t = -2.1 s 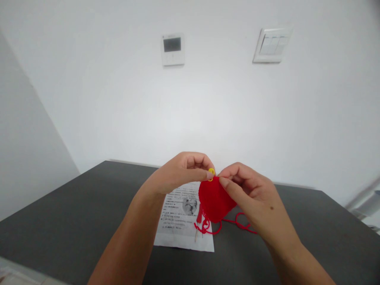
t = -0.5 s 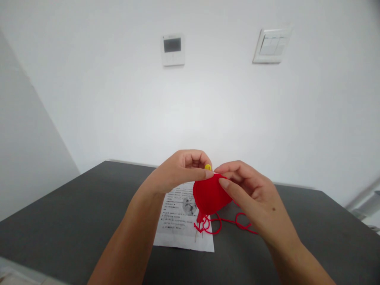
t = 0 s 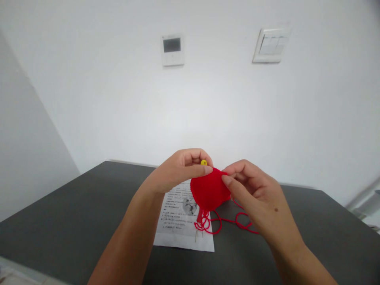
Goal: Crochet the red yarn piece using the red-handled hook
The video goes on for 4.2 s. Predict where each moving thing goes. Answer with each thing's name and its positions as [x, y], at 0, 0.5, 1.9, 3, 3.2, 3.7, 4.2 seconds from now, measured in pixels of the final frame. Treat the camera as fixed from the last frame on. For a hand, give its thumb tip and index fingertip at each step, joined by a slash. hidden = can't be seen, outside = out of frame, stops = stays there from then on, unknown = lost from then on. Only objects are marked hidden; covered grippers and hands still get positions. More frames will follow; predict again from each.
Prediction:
red crocheted piece with yellow stitch marker: [210, 189] [212, 193] [201, 183] [206, 187] stops
red-handled crochet hook: [200, 216] [200, 216] [199, 214] [225, 186] [230, 181] [245, 181] [244, 186]
left hand: [214, 169]/[210, 172] [217, 172]/[210, 172] [209, 165]/[202, 167] [211, 170]/[207, 171] [210, 169]/[207, 169] [210, 174]/[207, 174] [209, 176]/[208, 176]
right hand: [221, 177]/[222, 181] [221, 174]/[221, 181] [199, 192]/[199, 193] [218, 171]/[211, 171] [232, 165]/[225, 157] [225, 168]/[221, 169] [223, 173]/[220, 180]

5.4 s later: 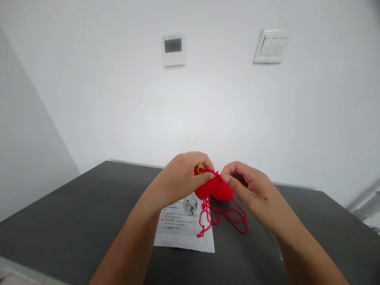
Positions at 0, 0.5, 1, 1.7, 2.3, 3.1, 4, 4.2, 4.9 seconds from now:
red crocheted piece with yellow stitch marker: [208, 184] [209, 181] [211, 182] [208, 181] [208, 181] [205, 167] [209, 170] [209, 171] [190, 153]
red-handled crochet hook: [257, 211] [253, 208] [255, 209] [247, 194] [254, 185] [267, 169] [271, 182] [271, 182] [212, 207]
left hand: [207, 174]/[211, 177] [211, 170]/[218, 169] [214, 171]/[218, 174] [217, 167]/[215, 167] [221, 167]/[217, 167] [210, 149]/[207, 151] [214, 154]/[214, 153] [214, 154]/[214, 153] [187, 147]/[191, 138]
right hand: [222, 176]/[223, 184] [221, 168]/[224, 178] [222, 168]/[225, 178] [234, 167]/[226, 158] [219, 178]/[230, 139] [251, 164]/[250, 169] [249, 164]/[238, 171] [248, 163]/[238, 170] [201, 205]/[203, 215]

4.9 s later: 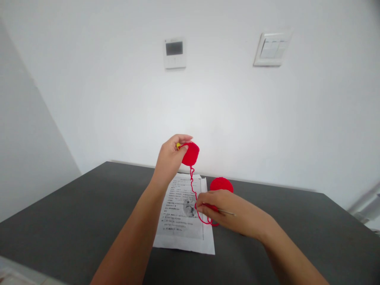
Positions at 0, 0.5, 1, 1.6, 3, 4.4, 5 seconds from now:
red crocheted piece with yellow stitch marker: [191, 154] [201, 168] [209, 180] [209, 173] [211, 172] [211, 169] [205, 172]
red-handled crochet hook: [211, 207] [198, 216] stops
left hand: [187, 148]/[192, 139] [203, 159]/[202, 146] [212, 168]/[211, 148] [210, 169]/[213, 151] [211, 170]/[216, 155] [212, 167]/[215, 166] [207, 165]/[205, 160]
right hand: [200, 206]/[203, 217] [207, 205]/[194, 203] [219, 175]/[217, 180] [223, 172]/[220, 172] [225, 170]/[223, 177] [227, 172]/[224, 176] [237, 162]/[234, 166]

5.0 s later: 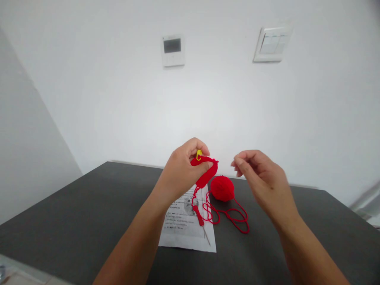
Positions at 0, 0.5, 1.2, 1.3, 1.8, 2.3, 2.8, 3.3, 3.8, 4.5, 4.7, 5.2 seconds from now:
red crocheted piece with yellow stitch marker: [205, 170] [210, 171] [210, 177] [208, 179] [205, 181] [209, 183] [209, 191] [210, 189] [203, 189] [208, 193] [208, 193] [207, 186]
left hand: [207, 163]/[205, 158] [213, 166]/[211, 161] [213, 170]/[214, 163] [213, 170]/[214, 163] [214, 174]/[212, 158] [215, 175]/[215, 161] [217, 185]/[218, 171] [219, 180]/[217, 165] [212, 183]/[215, 170] [218, 187]/[220, 171] [220, 187]/[221, 171] [217, 177]/[216, 161]
right hand: [238, 160]/[235, 163] [224, 166]/[222, 169] [227, 170]/[223, 172] [227, 170]/[222, 174] [226, 169]/[221, 171] [226, 173]/[220, 178] [225, 178]/[223, 185] [225, 175]/[222, 183] [219, 178]/[225, 193] [224, 183]/[232, 193] [220, 180]/[231, 188] [224, 171]/[223, 178]

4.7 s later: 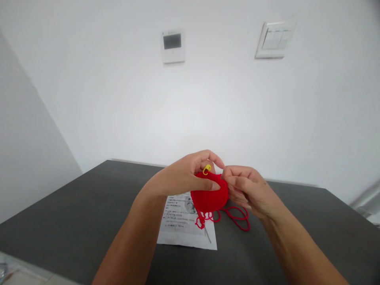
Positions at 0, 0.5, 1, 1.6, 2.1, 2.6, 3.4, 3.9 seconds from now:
red crocheted piece with yellow stitch marker: [210, 193] [209, 186] [212, 181] [220, 189] [223, 189] [227, 170] [227, 175] [223, 180]
left hand: [222, 187]/[222, 170] [218, 177]/[217, 160] [223, 170]/[215, 160] [228, 168]/[222, 173] [227, 166]/[221, 169] [219, 157]/[220, 154] [229, 169]/[230, 166] [225, 160]/[220, 168]
right hand: [221, 179]/[233, 188] [225, 171]/[225, 178] [221, 168]/[220, 178] [228, 170]/[232, 187] [233, 167]/[236, 181] [236, 161]/[236, 171] [231, 165]/[229, 171] [232, 165]/[225, 170]

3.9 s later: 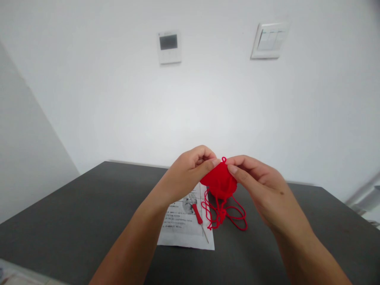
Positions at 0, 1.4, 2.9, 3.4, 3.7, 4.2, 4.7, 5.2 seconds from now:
red crocheted piece with yellow stitch marker: [219, 179] [218, 183] [220, 166] [224, 169] [222, 172] [204, 159] [198, 161] [202, 167]
red-handled crochet hook: [197, 214] [197, 214] [197, 214] [197, 214] [197, 214] [197, 214] [195, 212] [212, 192]
left hand: [220, 159]/[216, 167] [222, 167]/[218, 168] [219, 155]/[217, 157] [217, 158]/[214, 154] [221, 161]/[218, 163] [205, 149]/[204, 153] [202, 150]/[197, 152] [204, 153]/[199, 155]
right hand: [227, 164]/[221, 169] [226, 167]/[223, 172] [215, 169]/[214, 158] [228, 158]/[224, 162] [229, 159]/[225, 169] [216, 163]/[211, 175] [196, 210]/[194, 215] unknown

